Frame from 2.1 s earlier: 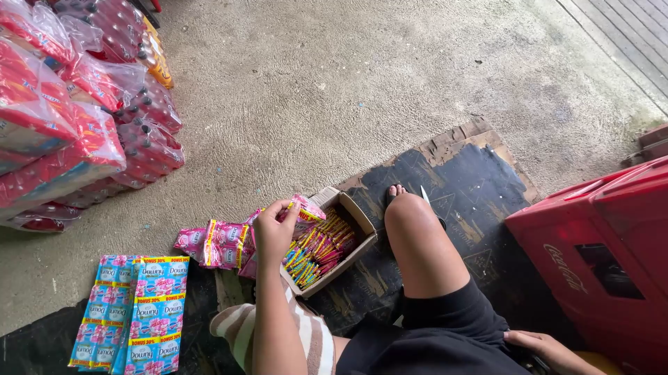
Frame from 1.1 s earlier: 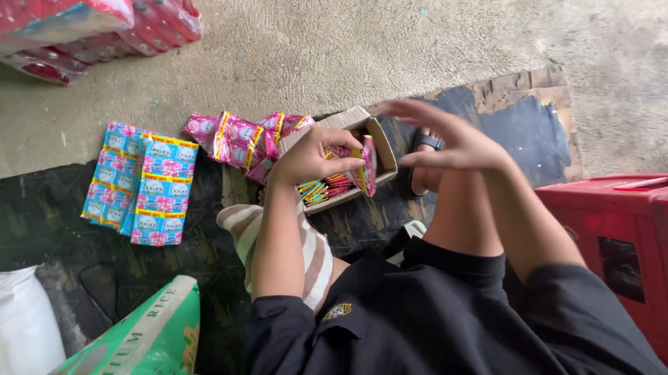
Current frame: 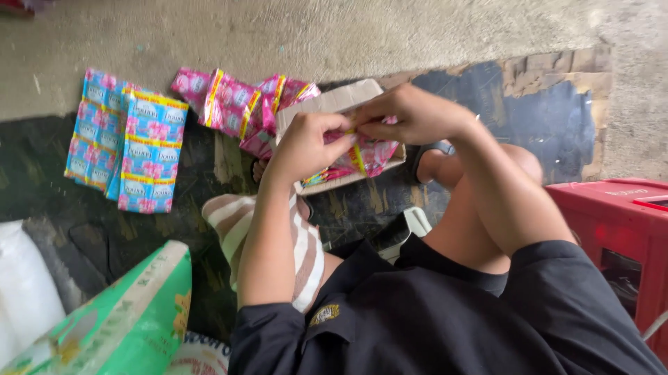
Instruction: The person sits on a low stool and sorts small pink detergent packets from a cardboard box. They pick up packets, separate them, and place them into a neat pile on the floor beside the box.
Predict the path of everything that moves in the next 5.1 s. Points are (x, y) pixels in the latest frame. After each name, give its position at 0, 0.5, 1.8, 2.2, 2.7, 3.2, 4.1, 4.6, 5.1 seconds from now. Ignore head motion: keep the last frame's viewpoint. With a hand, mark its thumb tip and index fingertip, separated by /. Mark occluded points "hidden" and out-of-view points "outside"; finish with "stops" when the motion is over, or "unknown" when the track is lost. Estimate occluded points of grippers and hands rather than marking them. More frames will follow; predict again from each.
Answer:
short bunch of pink Downy sachets: (365, 152) (376, 134) (362, 164) (364, 158) (356, 167) (364, 173) (355, 181) (369, 172) (361, 167)
left hand: (351, 141)/(352, 136) (354, 127)/(362, 133) (355, 151)/(350, 157) (355, 137)/(351, 146) (354, 167)/(346, 158) (362, 169)/(343, 177) (355, 178)/(335, 175) (367, 179)/(353, 184) (360, 174)/(335, 166)
right hand: (366, 134)/(365, 135) (370, 123)/(367, 125) (359, 148)/(360, 157) (358, 135)/(361, 148) (376, 162)/(366, 145) (370, 169)/(372, 171) (370, 181)/(390, 165) (372, 178)/(379, 176) (368, 175)/(386, 161)

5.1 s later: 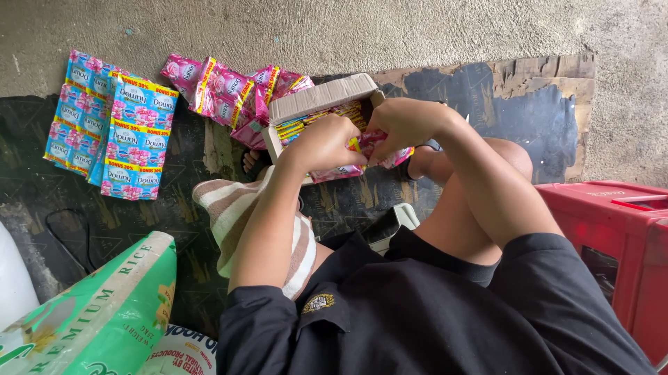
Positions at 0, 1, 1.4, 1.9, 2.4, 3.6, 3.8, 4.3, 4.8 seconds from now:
short bunch of pink Downy sachets: (365, 154) (372, 139) (427, 72) (355, 80) (409, 23) (400, 105) (389, 82) (395, 105) (375, 110)
left hand: (364, 162)/(339, 153) (364, 162)/(359, 153) (335, 110)/(334, 103) (323, 44)/(339, 44) (399, 95)/(398, 86) (376, 109)/(377, 112) (363, 70)/(364, 67) (339, 44)/(340, 28) (367, 47)/(368, 28)
right hand: (373, 163)/(391, 149) (381, 160)/(389, 152) (413, 75)/(408, 74) (370, 52)/(376, 62) outside (389, 96)/(383, 90) (395, 55)/(392, 51) (391, 82)/(390, 79) (362, 82)/(361, 81)

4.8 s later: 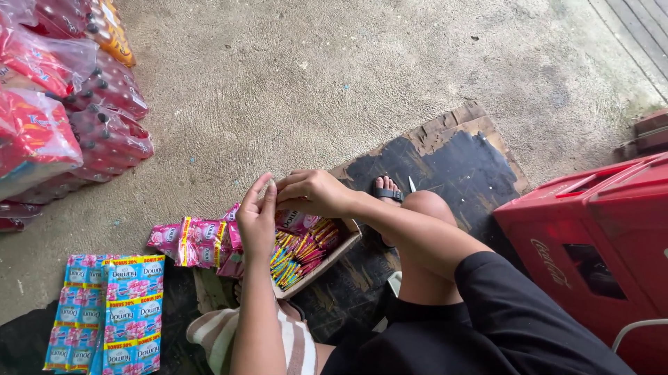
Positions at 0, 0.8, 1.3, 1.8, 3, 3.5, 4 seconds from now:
short bunch of pink Downy sachets: (294, 219) (287, 198) (287, 215) hidden hidden hidden hidden
left hand: (271, 184)/(271, 171) (315, 211)/(308, 198) (288, 232)/(272, 229) (269, 231)/(254, 227) (266, 240)/(254, 229) (271, 246)/(258, 235) (175, 253)/(169, 245)
right hand: (277, 205)/(276, 204) (287, 185)/(277, 171) (292, 217)/(293, 211) (323, 248)/(322, 248) (302, 208)/(317, 215) (284, 206)/(306, 213) (270, 216)/(268, 199)

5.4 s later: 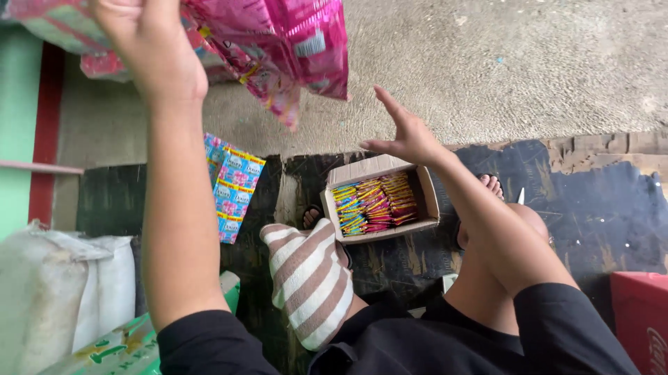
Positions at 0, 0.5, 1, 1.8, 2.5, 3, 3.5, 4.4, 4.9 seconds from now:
long strip of pink Downy sachets: hidden (380, 62) (382, 74) (392, 99) (386, 108) (361, 127) (375, 133) (373, 135) (377, 148)
right hand: (366, 147)/(379, 86) (425, 88)/(428, 82) (429, 94)/(429, 114) (439, 59)/(422, 69) (452, 65)/(426, 62) (371, 157)/(376, 155) (385, 120)/(390, 128) (381, 144)/(379, 130) (382, 160)/(378, 146)

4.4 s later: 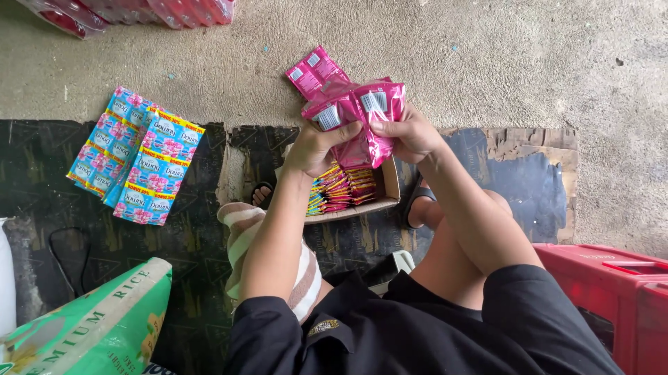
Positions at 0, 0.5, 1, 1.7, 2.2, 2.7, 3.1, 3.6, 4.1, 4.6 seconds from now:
long strip of pink Downy sachets: (353, 117) (358, 130) (361, 126) (360, 108) (347, 110) (352, 98) (368, 98) (358, 104) (350, 107) (350, 100)
left hand: (365, 127)/(355, 109) (364, 141)/(360, 129) (349, 108)/(349, 111) (341, 124)/(342, 118) (338, 125)/(343, 120) (254, 102)/(322, 69) (337, 102)/(336, 98) (359, 117)/(352, 107) (348, 115)/(340, 108) (342, 98)/(334, 97)
right hand: (373, 127)/(369, 111) (376, 144)/(370, 129) (383, 106)/(382, 115) (433, 71)/(401, 94) (383, 114)/(385, 110) (373, 105)/(377, 120) (392, 78)/(402, 109) (398, 75)/(393, 91) (367, 116)/(369, 118) (374, 92)/(375, 98)

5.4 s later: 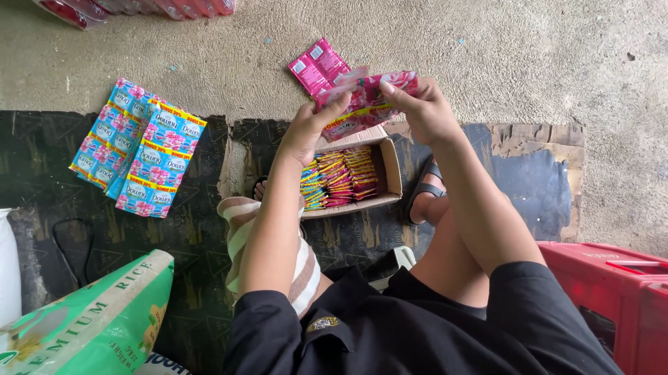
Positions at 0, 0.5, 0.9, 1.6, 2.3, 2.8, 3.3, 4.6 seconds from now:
long strip of pink Downy sachets: (360, 101) (356, 99) (349, 98) (354, 103) (360, 93) (375, 89) (355, 98) (377, 82)
left hand: (349, 102)/(350, 101) (341, 94)/(345, 104) (321, 89)/(327, 89) (340, 91)/(346, 110) (333, 102)/(334, 86) (354, 101)/(357, 127) (335, 91)/(336, 122) (358, 91)/(361, 102)
right hand: (386, 89)/(379, 91) (381, 90)/(376, 86) (368, 109)/(366, 106) (389, 79)/(384, 94) (387, 100)/(388, 80) (411, 80)/(409, 59) (389, 77)/(380, 94) (398, 89)/(402, 58)

